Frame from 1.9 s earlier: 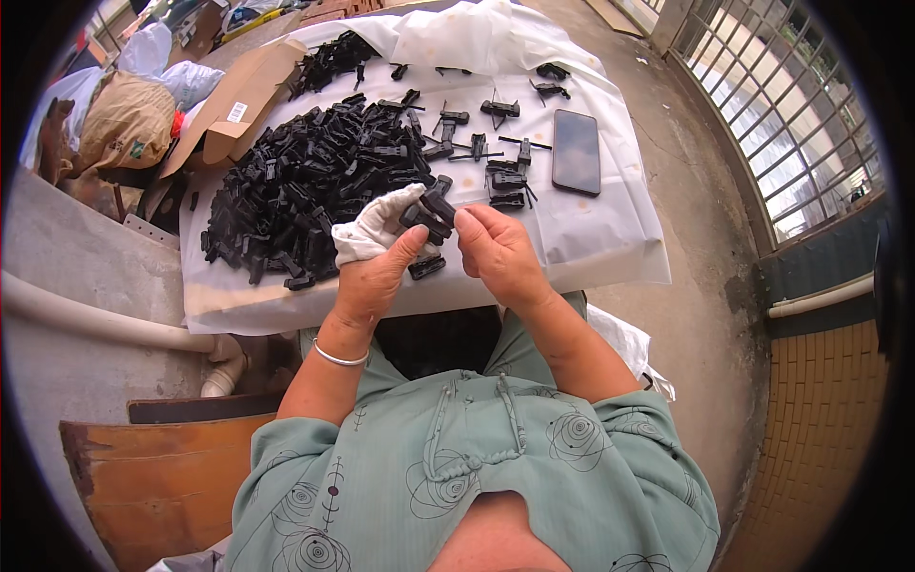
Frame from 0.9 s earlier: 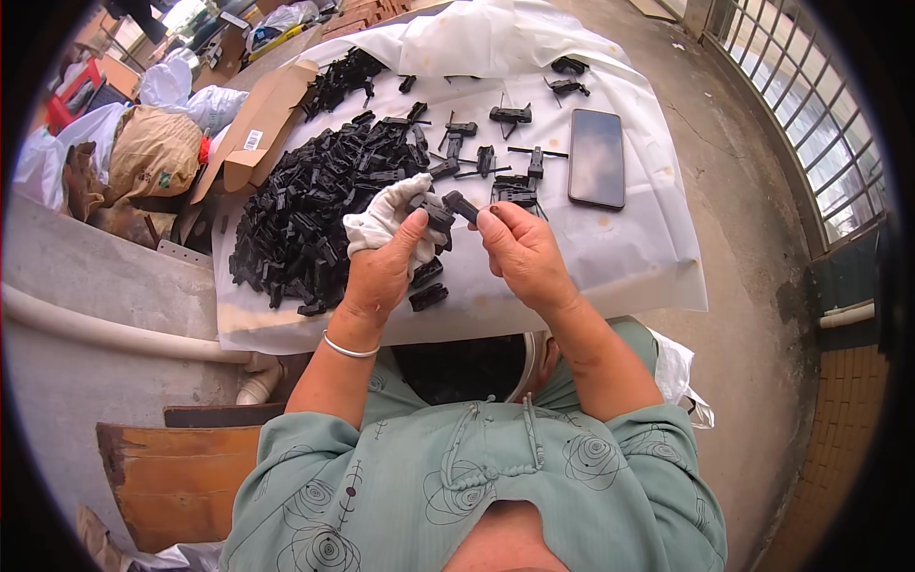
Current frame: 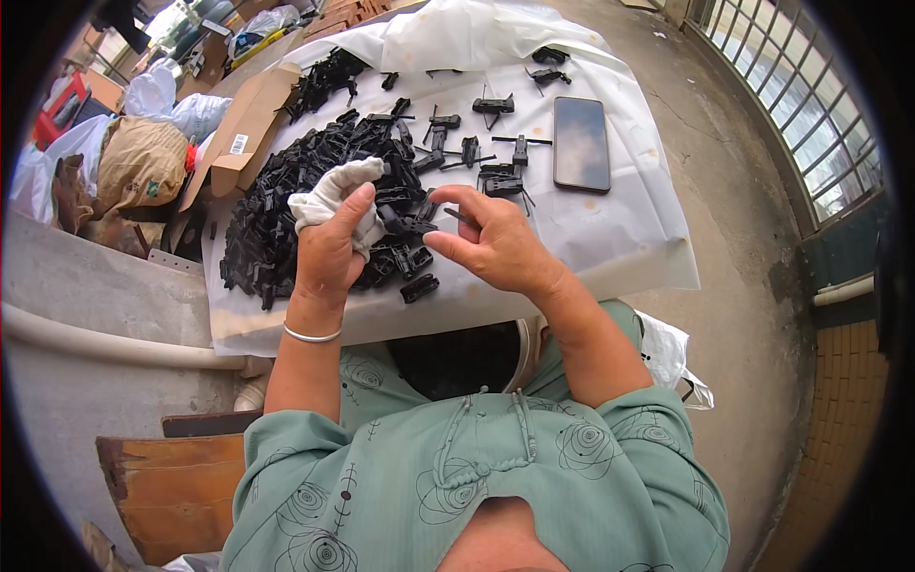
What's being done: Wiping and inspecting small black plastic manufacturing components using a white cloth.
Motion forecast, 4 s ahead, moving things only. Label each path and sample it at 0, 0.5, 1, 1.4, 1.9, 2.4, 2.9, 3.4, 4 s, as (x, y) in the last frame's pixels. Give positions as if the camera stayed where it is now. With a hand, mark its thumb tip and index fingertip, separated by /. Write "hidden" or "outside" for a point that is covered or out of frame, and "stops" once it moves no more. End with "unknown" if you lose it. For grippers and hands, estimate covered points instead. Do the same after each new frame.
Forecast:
black plastic component: hidden hidden (475, 226) (465, 257) (465, 249) (446, 240) (448, 241) (448, 239) (417, 220)
small metal trimming blade: (453, 213) (476, 216) (498, 220) (486, 250) hidden hidden hidden hidden (469, 246)
left hand: (369, 189)/(372, 167) (379, 215)/(382, 189) (432, 245)/(454, 250) (453, 269)/(451, 231) (459, 251)/(463, 228) (452, 246)/(450, 221) (453, 253)/(452, 224) (451, 255)/(450, 226) (422, 225)/(420, 200)
right hand: (433, 237)/(437, 201) (444, 223)/(456, 198) (496, 239)/(494, 213) (474, 266)/(470, 239) (458, 240)/(478, 247) (457, 237)/(468, 255) (456, 237)/(463, 260) (456, 237)/(462, 266) (456, 248)/(461, 245)

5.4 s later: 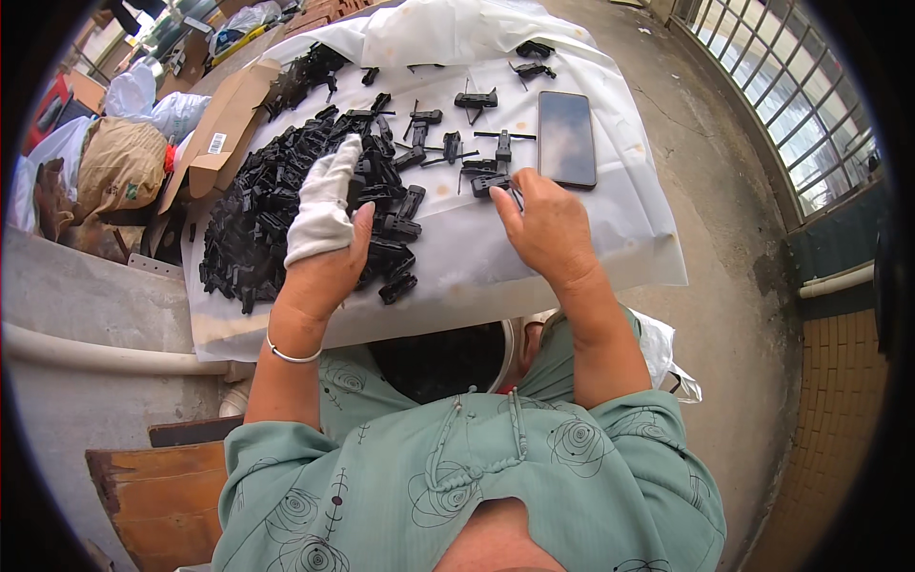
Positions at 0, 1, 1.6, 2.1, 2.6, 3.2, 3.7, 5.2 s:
black plastic component: (489, 187) (436, 212) (416, 215) (437, 228) (434, 229) (441, 231) (431, 225) (428, 242)
black plastic component: hidden hidden (514, 188) (485, 198) stops
small metal trimming blade: (516, 199) hidden hidden hidden (463, 255) (467, 234) (470, 218) hidden
left hand: (367, 209)/(363, 158) (450, 229)/(443, 189) (431, 213)/(417, 201) (438, 217)/(433, 211) (434, 233)/(439, 211) (446, 245)/(445, 219) (454, 243)/(442, 219) (431, 255)/(439, 224)
right hand: (497, 197)/(514, 203) (468, 224)/(473, 214) (498, 186)/(516, 169) (434, 273)/(432, 250) (438, 260)/(456, 252) (450, 233)/(459, 248) (470, 219)/(465, 224) (436, 243)/(450, 254)

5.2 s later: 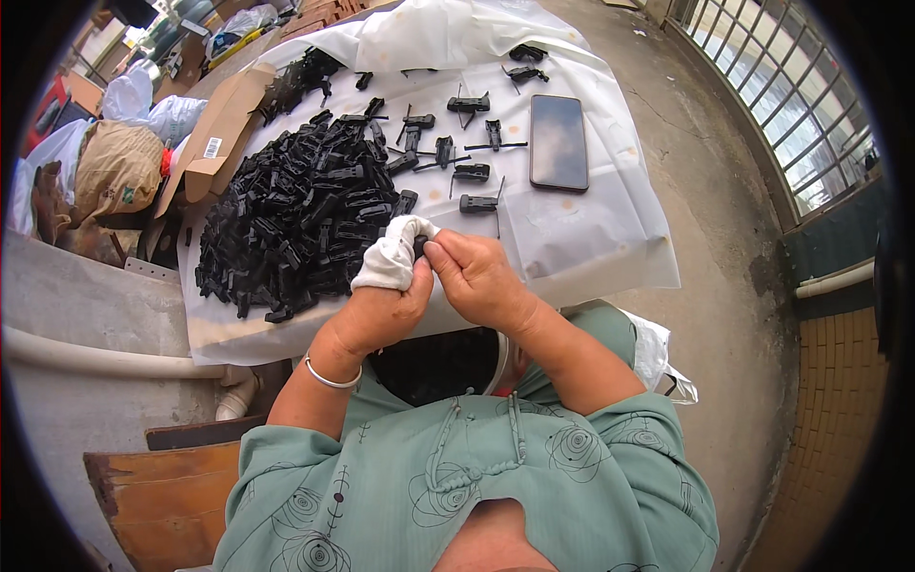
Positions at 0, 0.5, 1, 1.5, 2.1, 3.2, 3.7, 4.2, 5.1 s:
black plastic component: (478, 203) (444, 220) (444, 249) (438, 239) (434, 247) (415, 233) (429, 244) (418, 240) hidden
black plastic component: (472, 172) (472, 172) (472, 172) (472, 172) (472, 172) (472, 172) (472, 172) (472, 172) (444, 223)
small metal trimming blade: hidden hidden hidden (459, 228) hidden (461, 228) (458, 234) (465, 225) (476, 210)
left hand: (425, 259)/(433, 228) (434, 244)/(425, 214) (438, 246)/(438, 224) (448, 258)/(439, 230) (441, 258)/(437, 233) (433, 245)/(422, 219) (434, 260)/(447, 232) (425, 256)/(430, 233) (444, 227)/(447, 210)
right hand: (430, 247)/(444, 258) (464, 227)/(471, 219) (444, 233)/(460, 237) (446, 245)/(458, 243) (449, 244)/(460, 259) (452, 246)/(454, 250) (443, 247)/(449, 247) (430, 248)/(442, 261) (462, 241)/(461, 209)

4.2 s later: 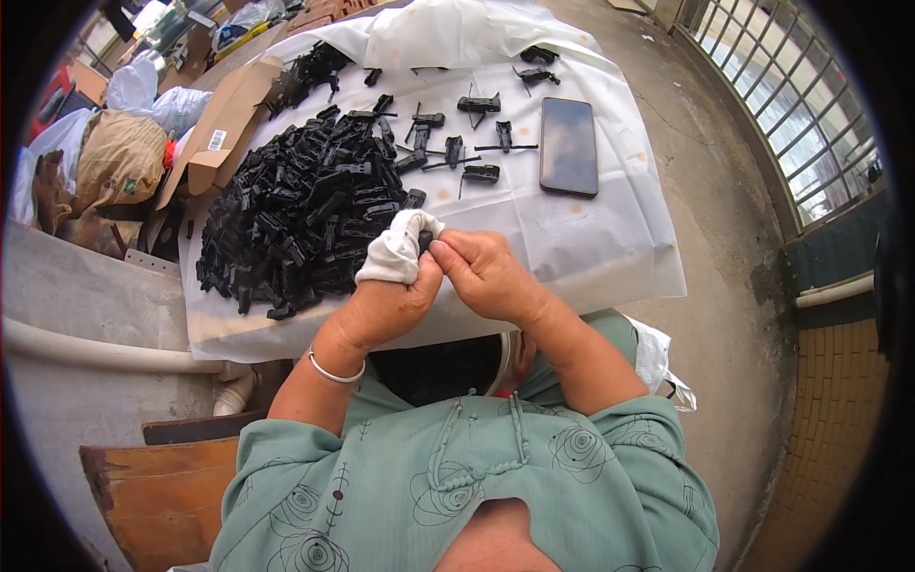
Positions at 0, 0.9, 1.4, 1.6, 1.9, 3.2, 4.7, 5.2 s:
black plastic component: (480, 173) (450, 223) (450, 226) (446, 226) (437, 230) (421, 227) hidden hidden
black plastic component: (453, 150) (453, 150) (453, 150) (453, 150) (453, 150) (453, 150) (446, 218) (411, 201)
small metal trimming blade: (473, 227) (484, 211) (468, 211) hidden hidden hidden hidden (462, 220)
left hand: (432, 257)/(437, 234) (451, 228)/(454, 211) (452, 241)/(455, 226) (451, 241)/(449, 226) (451, 242)/(445, 227) (428, 240)/(435, 216) (452, 232)/(451, 208) (424, 208)/(418, 179)
right hand: (436, 249)/(448, 262) (469, 243)/(468, 210) (459, 221)/(470, 233) (455, 229)/(470, 244) (448, 230)/(452, 247) (430, 235)/(440, 246) (457, 218)/(461, 236) (456, 224)/(455, 222)

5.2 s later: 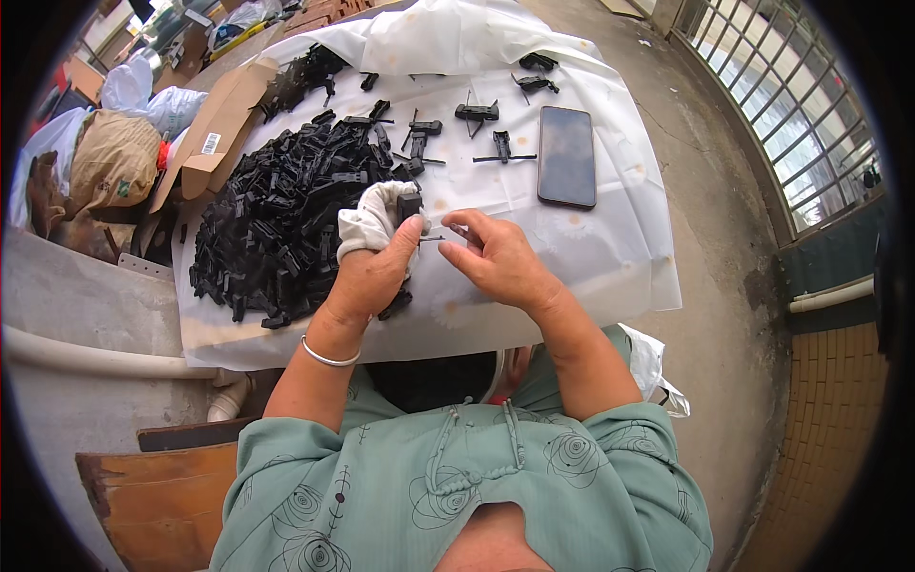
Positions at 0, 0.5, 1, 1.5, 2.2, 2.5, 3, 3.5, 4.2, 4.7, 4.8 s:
black plastic component: (409, 212) (440, 230) (433, 229) hidden hidden hidden hidden hidden hidden hidden hidden
black plastic component: (417, 144) (417, 144) (417, 144) (417, 144) (488, 199) (471, 227) (473, 228) (457, 227) (431, 209) (454, 226) (454, 225)
small metal trimming blade: (459, 230) (468, 226) hidden hidden hidden (507, 202) (489, 220) (488, 224) (487, 229) hidden hidden
left hand: (421, 218)/(415, 189) (443, 244)/(454, 218) (433, 242)/(447, 220) (330, 166)/(333, 130) (470, 208)/(473, 194) (438, 200)/(459, 205) (467, 238)/(470, 212) (465, 239)/(464, 218) (439, 213)/(447, 186) (454, 231)/(464, 212) (453, 231)/(463, 212)
right hand: (453, 234)/(452, 232) (444, 245)/(452, 239) (439, 234)/(449, 254) (453, 218)/(467, 238) (484, 194)/(485, 183) (496, 205)/(484, 200) (465, 237)/(476, 226) (465, 226)/(474, 247) (470, 232)/(472, 228) (463, 226)/(468, 245) (461, 227)/(468, 244)

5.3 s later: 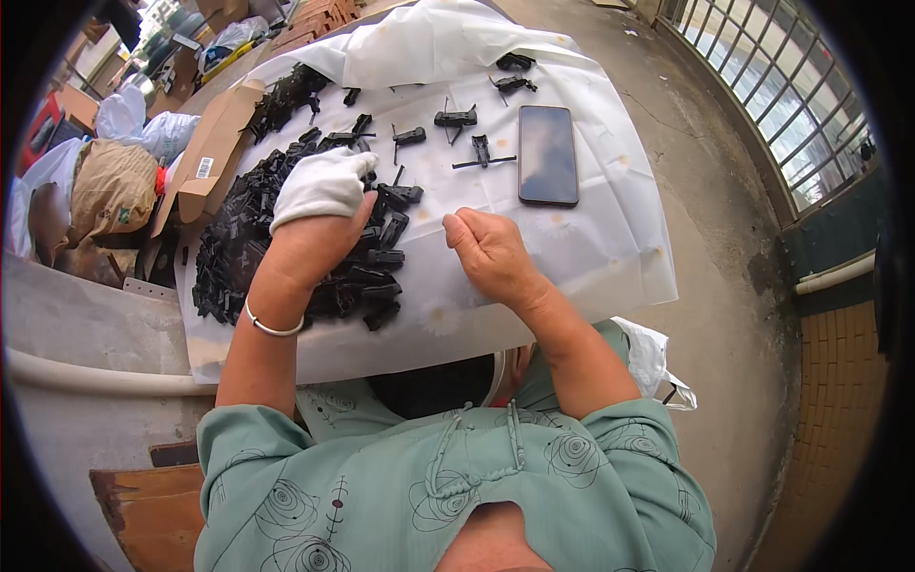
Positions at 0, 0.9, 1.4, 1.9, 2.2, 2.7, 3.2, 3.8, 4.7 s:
black plastic component: (410, 137) (467, 222) (457, 238) (442, 231) (438, 228) (430, 230) (433, 229) hidden hidden
black plastic component: (480, 149) (480, 149) (480, 149) (480, 149) (480, 149) (480, 149) (480, 149) (480, 149) (481, 224)
small metal trimming blade: hidden (497, 196) (486, 215) (481, 222) (478, 227) (473, 234) hidden hidden (503, 195)
left hand: (375, 189)/(376, 163) (417, 207)/(419, 184) (455, 230)/(460, 214) (450, 241)/(452, 213) (449, 237)/(447, 212) (431, 231)/(439, 205) (438, 240)/(447, 221) (440, 170)/(437, 154) (480, 221)/(485, 204)
right hand: (444, 225)/(457, 245) (480, 201)/(471, 201) (459, 227)/(474, 226) (452, 227)/(459, 248) (452, 223)/(450, 245) (450, 240)/(453, 230) (447, 236)/(452, 251) (470, 204)/(481, 223) (481, 194)/(491, 206)

